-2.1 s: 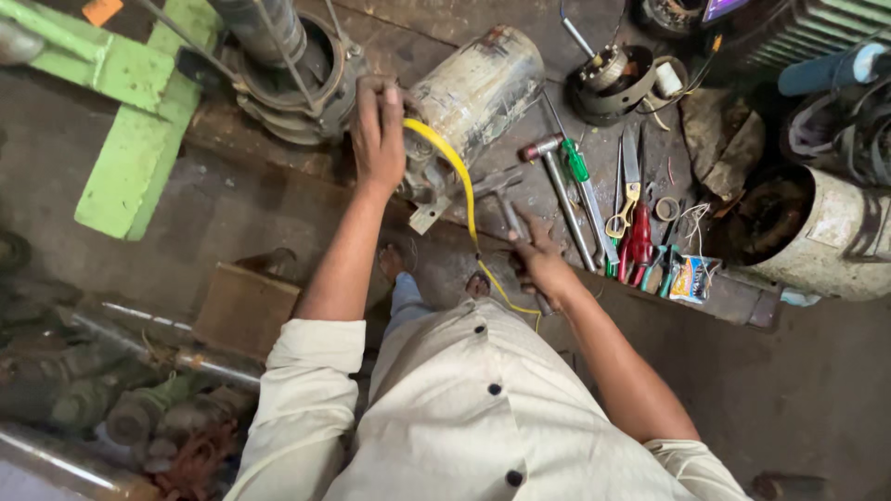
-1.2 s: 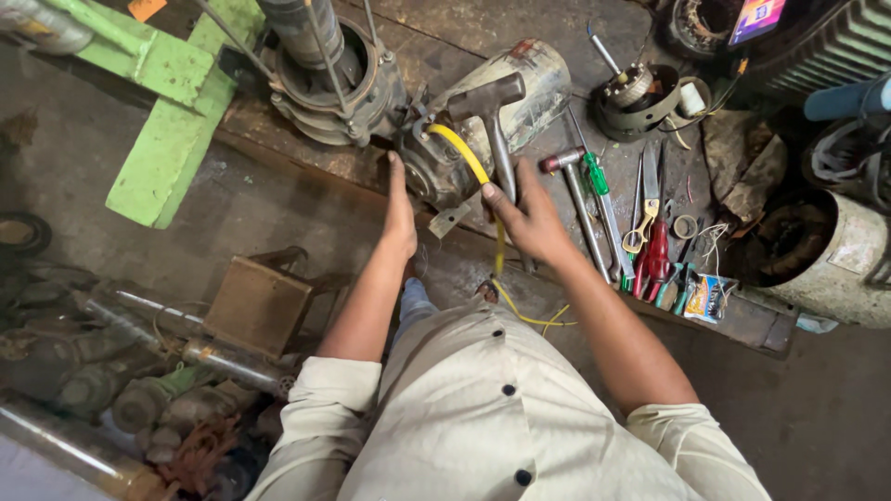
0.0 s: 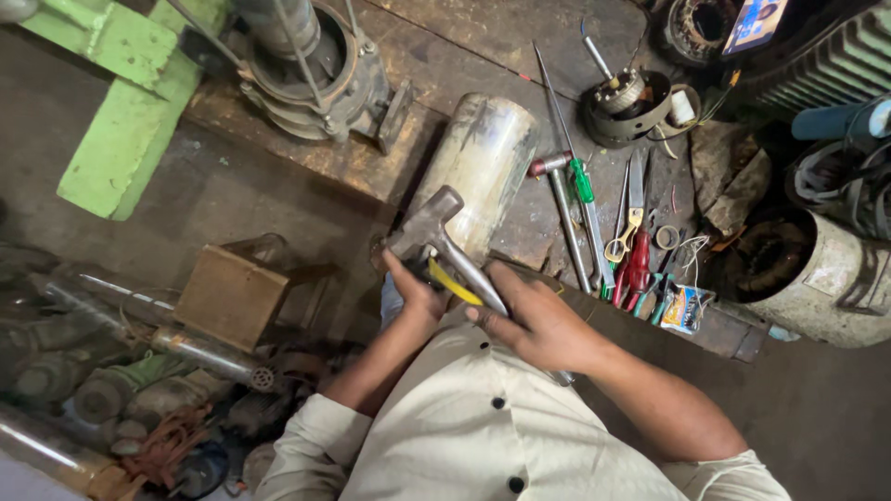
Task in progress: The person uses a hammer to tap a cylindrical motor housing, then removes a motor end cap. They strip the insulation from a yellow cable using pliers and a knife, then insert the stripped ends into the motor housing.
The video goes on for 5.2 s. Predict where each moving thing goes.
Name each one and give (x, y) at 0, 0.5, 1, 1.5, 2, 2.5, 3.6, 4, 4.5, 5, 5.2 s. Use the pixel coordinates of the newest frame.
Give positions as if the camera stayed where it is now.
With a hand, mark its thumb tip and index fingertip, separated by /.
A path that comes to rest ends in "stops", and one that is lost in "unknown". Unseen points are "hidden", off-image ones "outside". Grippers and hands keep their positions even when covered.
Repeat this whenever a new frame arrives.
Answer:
steel hammer: (457, 257) (531, 195) (563, 248) (541, 134) (479, 182) (480, 208) (484, 195) (579, 152) (559, 184) stops
cylindrical steel motor housing: (476, 174) (467, 157) (466, 165) (471, 164) (474, 162) (471, 161) (479, 153) (479, 150) (468, 148) (470, 139) (470, 139)
gray motor end cap with bracket: (429, 264) (421, 251) (419, 251) (426, 250) (428, 248) (430, 254) (436, 250) (439, 243) (436, 242) (415, 239) (398, 233)
flat yellow cable: (454, 285) (454, 285) (454, 285) (454, 285) (454, 285) (454, 285) (454, 285) (454, 285) (465, 250) (416, 205) (388, 191)
left hand: (385, 237)/(415, 221) (380, 232)/(408, 222) (379, 226)/(412, 214) (383, 228)/(408, 214) (388, 228)/(413, 218) (386, 231)/(417, 225) (389, 225)/(412, 217) (394, 217)/(420, 212) (395, 215)/(414, 212) (396, 212)/(406, 213) (373, 200)/(393, 208)
right hand: (479, 316)/(492, 288) (500, 218)/(509, 173) (549, 253)/(539, 223) (534, 178)/(543, 120) (477, 192)/(466, 151) (478, 216)/(471, 185) (498, 216)/(489, 184) (568, 204)/(583, 157) (483, 259)/(495, 247) (437, 252)/(459, 249) (427, 260)/(455, 251)

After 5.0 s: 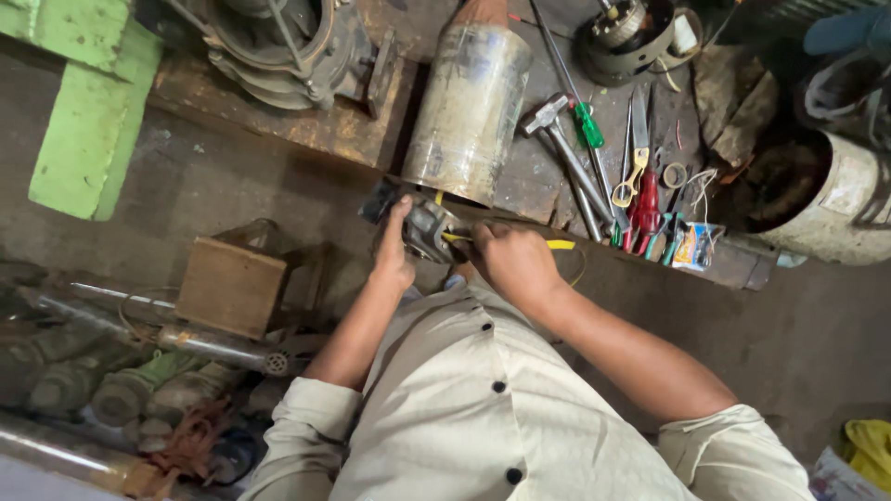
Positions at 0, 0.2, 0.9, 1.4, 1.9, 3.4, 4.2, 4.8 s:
gray motor end cap with bracket: (427, 230) (408, 224) (412, 216) (426, 217) (423, 219) (376, 346) (375, 412) (378, 443)
flat yellow cable: (466, 238) (441, 234) (440, 223) (435, 221) (462, 253) (443, 408) (504, 475) outside
left hand: (403, 200)/(412, 198) (377, 190)/(397, 196) (382, 192)/(397, 190) (435, 250)/(446, 197) (432, 252)/(444, 206) (398, 382)/(401, 328) (392, 452)/(400, 399) (402, 480)/(400, 424)
right hand: (456, 245)/(478, 238) (445, 253)/(473, 240) (426, 248)/(462, 230) (429, 241)/(458, 207) (501, 276)/(513, 289) (481, 408)/(507, 411) (415, 471)/(445, 452) (452, 486)/(459, 467)

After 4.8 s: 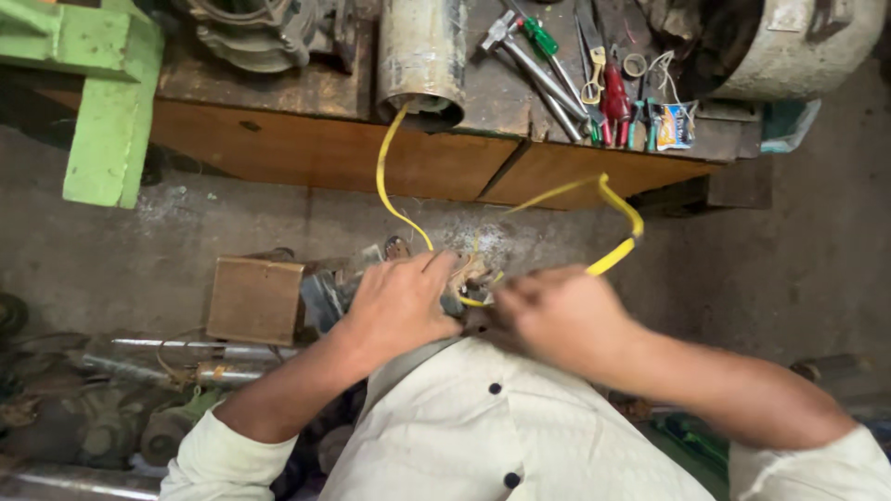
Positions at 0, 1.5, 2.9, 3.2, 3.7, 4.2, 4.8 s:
gray motor end cap with bracket: (434, 285) (389, 258) outside outside outside outside outside
flat yellow cable: (607, 260) (367, 171) (288, 3) outside outside outside outside
left hand: (466, 319)/(452, 262) (420, 303)/(390, 205) unknown
right hand: (516, 317)/(518, 295) (419, 342)/(402, 219) outside outside outside outside outside

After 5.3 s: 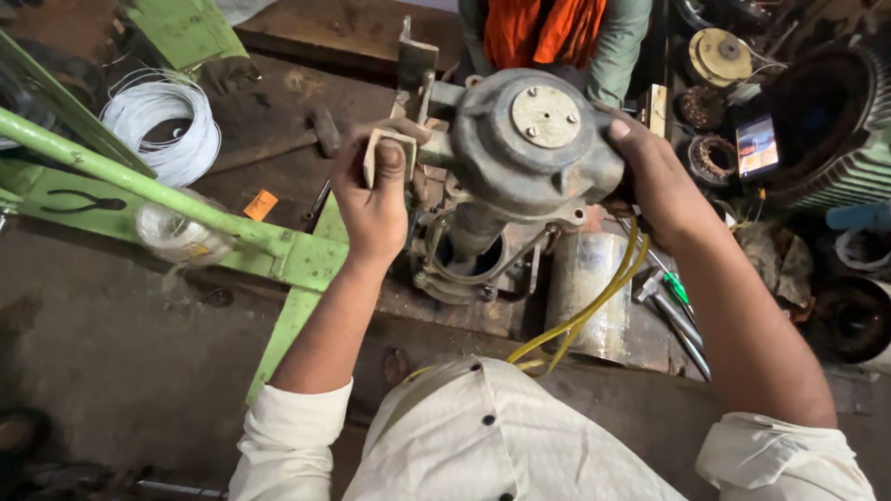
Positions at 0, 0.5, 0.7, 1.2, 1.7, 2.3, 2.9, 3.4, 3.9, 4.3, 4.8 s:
gray motor end cap with bracket: (526, 143) (523, 131) (516, 149) (520, 150) (524, 154) (522, 151) (522, 157) (528, 157) (527, 170) (526, 169) (523, 162)
left hand: (390, 142)/(402, 133) (392, 148)/(401, 138) (393, 152)/(404, 141) (392, 148)/(405, 146) (398, 154)/(409, 150) (397, 146)/(406, 150) (400, 156)/(409, 153) (360, 81)/(426, 97) (438, 119)/(447, 119) stops
right hand: (619, 119)/(582, 127) (611, 129)/(585, 106) (600, 137)/(575, 116) (606, 147)/(582, 124) (607, 144)/(587, 122) (610, 145)/(590, 131) (614, 149)/(598, 126) (557, 225)/(604, 129) (554, 227)/(605, 139) stops

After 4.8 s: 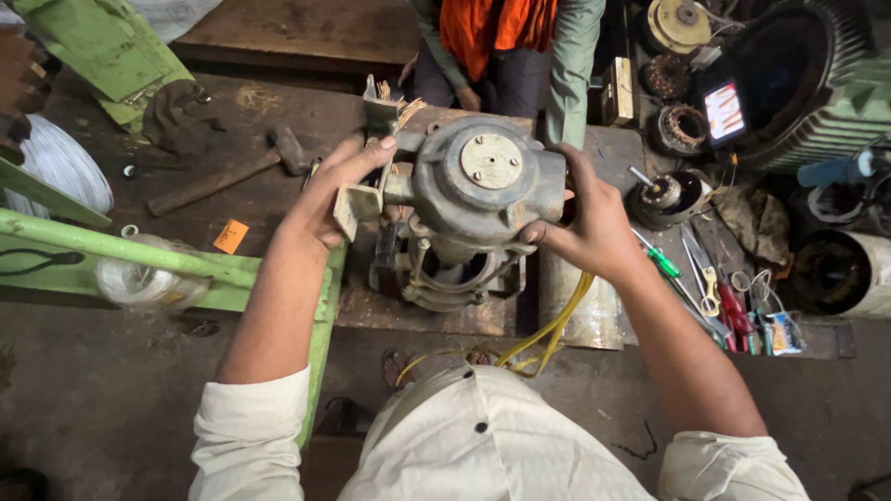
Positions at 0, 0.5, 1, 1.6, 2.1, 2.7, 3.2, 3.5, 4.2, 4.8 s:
gray motor end cap with bracket: (482, 181) (492, 156) (558, 218) (888, 445) (727, 409) (661, 353) (651, 321) (682, 322) stops
flat yellow cable: (562, 317) (569, 328) (550, 352) (698, 495) (654, 476) (629, 426) (677, 414) (669, 404) (596, 397) outside
left hand: (388, 147)/(398, 140) (378, 104)/(397, 106) (417, 135)/(432, 71) outside (770, 330)/(726, 320) (691, 295)/(641, 289) (695, 262)/(647, 248) (726, 293)/(700, 260) (544, 451)/(523, 421) outside
right hand: (519, 241)/(558, 149) (533, 221)/(577, 112) (612, 331)/(673, 187) outside/(810, 407) (795, 445)/(736, 461) (722, 374)/(685, 404) (713, 368)/(663, 373) (678, 421)/(658, 419) (687, 383)/(673, 381) outside

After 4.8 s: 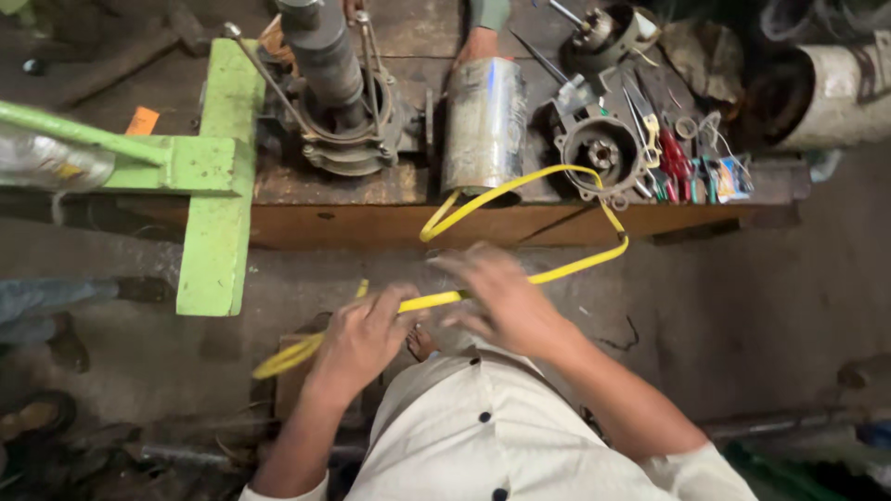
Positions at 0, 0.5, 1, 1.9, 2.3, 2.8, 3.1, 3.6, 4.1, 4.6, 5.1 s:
flat yellow cable: (434, 299) (438, 241) (558, 316) (455, 277) (441, 254) (426, 269) (448, 325) (529, 300) (529, 277) (494, 291) (487, 318)
small metal cable gland plate: hidden hidden hidden hidden (517, 229) (503, 277) (511, 342) (611, 260) (647, 255) (608, 134) hidden
left hand: (398, 321)/(396, 297) (267, 316)/(270, 294) (313, 286)/(328, 285) (322, 228)/(362, 226) (415, 269)/(428, 265) (408, 271)/(415, 268) (446, 334)/(446, 315) (513, 256)/(501, 261) (490, 228)/(480, 228) (403, 256)/(398, 269) (363, 299)/(369, 311)
right hand: (469, 318)/(475, 279) (531, 286)/(530, 254) (543, 331)/(556, 306) (538, 317)/(547, 306) (496, 268)/(498, 245) (489, 285)/(484, 271) (518, 346)/(515, 329) (635, 275)/(606, 258) (652, 244)/(638, 243) (610, 134)/(616, 124) (688, 175)/(696, 172)

